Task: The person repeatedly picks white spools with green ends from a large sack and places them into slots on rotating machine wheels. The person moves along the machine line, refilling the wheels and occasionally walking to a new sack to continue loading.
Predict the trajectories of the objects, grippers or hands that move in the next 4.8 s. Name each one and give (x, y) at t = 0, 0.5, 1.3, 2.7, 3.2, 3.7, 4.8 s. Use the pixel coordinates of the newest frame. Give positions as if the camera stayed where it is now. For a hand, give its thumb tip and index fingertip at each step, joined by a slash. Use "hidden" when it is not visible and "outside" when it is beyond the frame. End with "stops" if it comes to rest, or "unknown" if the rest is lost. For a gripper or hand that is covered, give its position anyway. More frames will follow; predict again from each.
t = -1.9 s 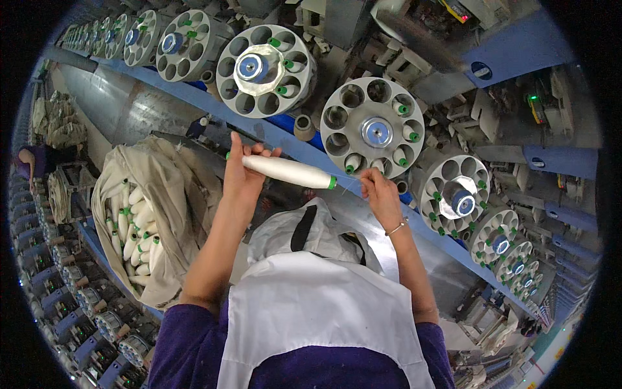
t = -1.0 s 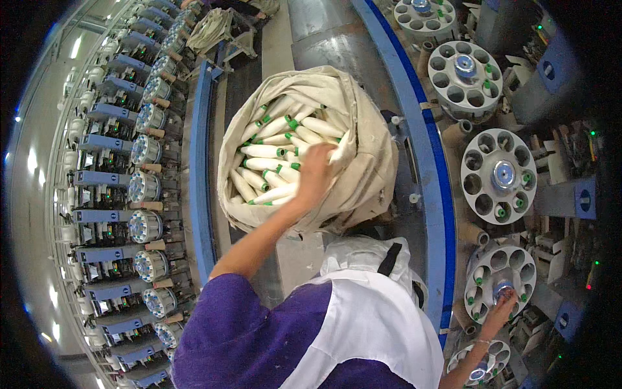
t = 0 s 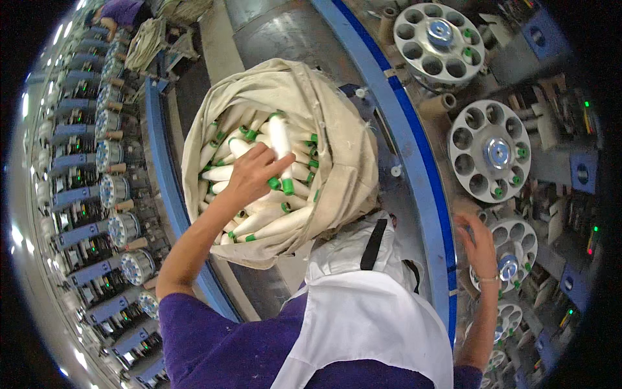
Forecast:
pair of white yarn spools with green ends: (268, 156) (386, 191) (464, 235) (489, 230) (465, 208) (463, 201) (489, 229)
left hand: (272, 170)/(290, 158) (382, 142)/(388, 138) (482, 199)/(475, 195) (515, 206)/(514, 194) (488, 160)/(486, 156) (445, 151)/(451, 175) (498, 214)/(489, 198)
right hand: (460, 230)/(459, 213) (415, 217)/(400, 201) (510, 265)/(501, 257) (508, 296)/(515, 294) (465, 234)/(458, 234) (511, 263)/(506, 263) (487, 244)/(486, 229)

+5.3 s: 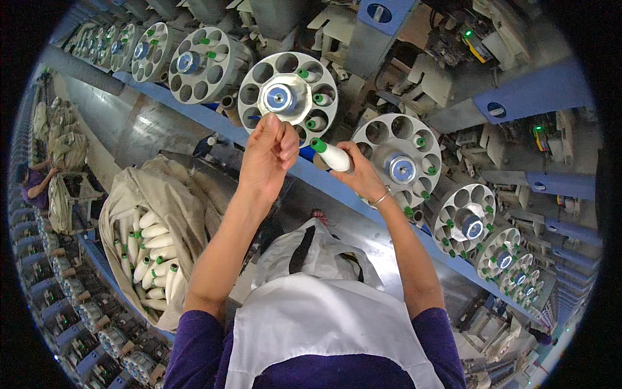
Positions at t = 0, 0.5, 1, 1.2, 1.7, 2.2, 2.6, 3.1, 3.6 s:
pair of white yarn spools with green ends: (333, 157) (368, 160) (389, 155) (418, 136) (455, 140) (416, 202) (401, 202) (402, 275) (404, 184)
left hand: (270, 116)/(275, 137) (322, 136)/(329, 131) (375, 41)/(384, 65) unknown
right hand: (330, 175)/(337, 149) (393, 157)/(352, 152) (412, 142)/(368, 160) (450, 136)/(401, 143) (464, 151)/(444, 137) (437, 199)/(404, 196) (396, 204)/(403, 195) (420, 269)/(392, 270) (408, 188)/(419, 171)

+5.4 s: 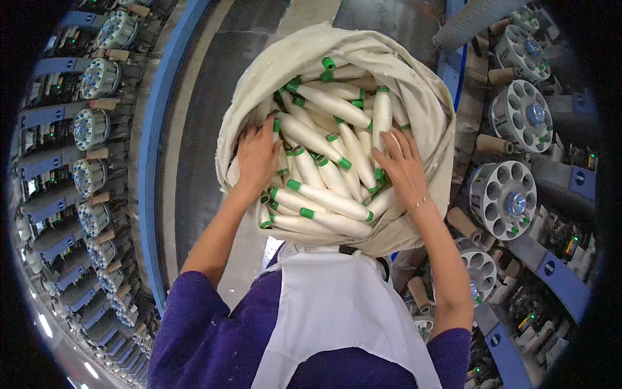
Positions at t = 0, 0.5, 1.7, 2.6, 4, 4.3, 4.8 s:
large beige sack of spools: (335, 141) (335, 140) (341, 128) (430, 42) stops
bunch of white yarn spools with green ends: hidden (287, 140) (374, 155) (479, 222) (527, 167) (540, 221) (492, 282)
white yarn spool with green ends: (382, 122) (456, 146) (431, 216) (480, 219) hidden hidden hidden
left hand: (279, 144)/(271, 119) (307, 162)/(325, 150) (364, 175)/(366, 172) (484, 214)/(499, 200) (552, 176)/(542, 161) (559, 206)/(552, 195) (484, 283)/(494, 280)
right hand: (390, 163)/(380, 150) (482, 139)/(470, 130) (431, 216)/(429, 201) (498, 215)/(476, 204) (494, 192)/(465, 185) (482, 260)/(475, 253) (444, 295)/(439, 285)

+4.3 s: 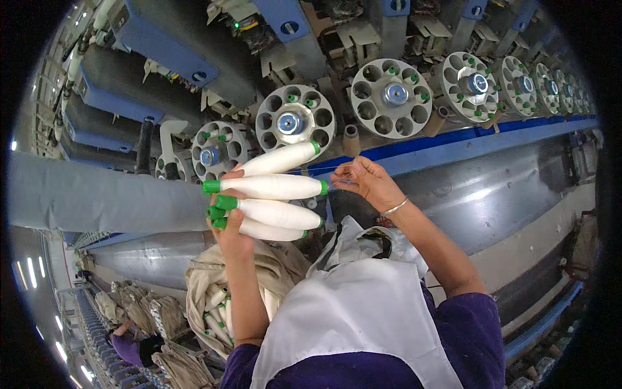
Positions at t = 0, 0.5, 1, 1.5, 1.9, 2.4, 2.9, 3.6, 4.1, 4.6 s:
bunch of white yarn spools with green ends: (267, 194) (357, 141) (410, 118) (340, 170) (342, 157) (360, 150) (375, 125) (413, 203) (312, 261) (275, 257)
left hand: (238, 215)/(240, 198) (364, 155)/(353, 138) (419, 130)/(422, 116) (329, 144)/(325, 140) (303, 134)/(305, 132) (320, 129)/(320, 132) (371, 101)/(362, 94) (390, 174)/(391, 178) (267, 246)/(279, 247) (227, 265)/(237, 259)
right hand: (350, 162)/(350, 175) (409, 139)/(404, 152) (423, 117)/(424, 116) (380, 99)/(382, 97) (376, 160)/(367, 158) (430, 116)/(426, 122) (398, 92)/(401, 91) (445, 208)/(441, 217) (402, 228)/(397, 230) (319, 251)/(332, 257)

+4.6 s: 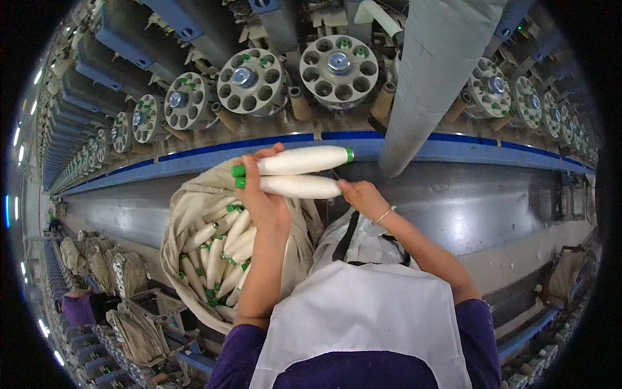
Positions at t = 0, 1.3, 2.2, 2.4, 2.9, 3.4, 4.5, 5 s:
bunch of white yarn spools with green ends: (294, 173) (368, 53) hidden hidden hidden hidden hidden hidden
bunch of white yarn spools with green ends: hidden hidden hidden hidden hidden (233, 276) (202, 236) (214, 221)
white yarn spool with green ends: hidden hidden hidden hidden hidden hidden (291, 261) (272, 249)
left hand: (246, 159)/(257, 157) (339, 26)/(347, 31) (456, 53)/(456, 53) (445, 80)/(450, 78) (316, 142)/(309, 134) (215, 280)/(225, 280) (194, 227)/(174, 229) (206, 195)/(192, 194)
right hand: (338, 183)/(346, 197) (421, 94)/(420, 100) (449, 110)/(458, 91) (442, 140)/(439, 115) (354, 135)/(335, 125) (328, 107)/(312, 103) (315, 240)/(279, 252) (295, 235)/(258, 240)

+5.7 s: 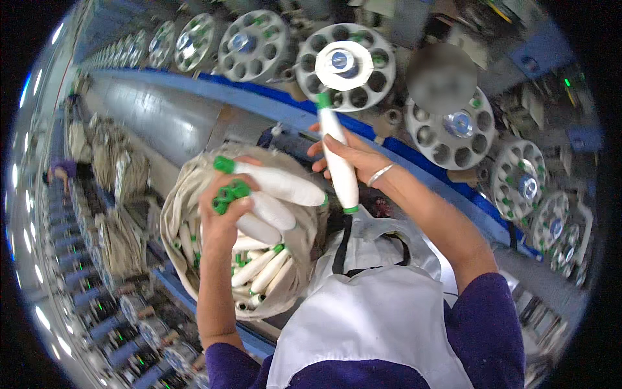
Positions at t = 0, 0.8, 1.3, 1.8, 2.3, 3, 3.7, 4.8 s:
bunch of white yarn spools with green ends: (262, 199) (430, 165) (478, 151) (473, 151) (477, 140) (457, 150) (410, 156) (417, 161)
left hand: (251, 206)/(254, 189) (404, 132)/(396, 129) (474, 128)/(458, 118) (468, 120)/(455, 117) (478, 132)/(476, 123) (458, 115)/(452, 108) (381, 118)/(381, 119) (409, 106)/(411, 114)
right hand: (325, 134)/(313, 133) (477, 157)/(471, 169) (501, 160)/(481, 150) (494, 165)/(485, 172) (484, 167)/(483, 173) (480, 153)/(469, 136) (471, 155)/(463, 159) (434, 175)/(423, 166)

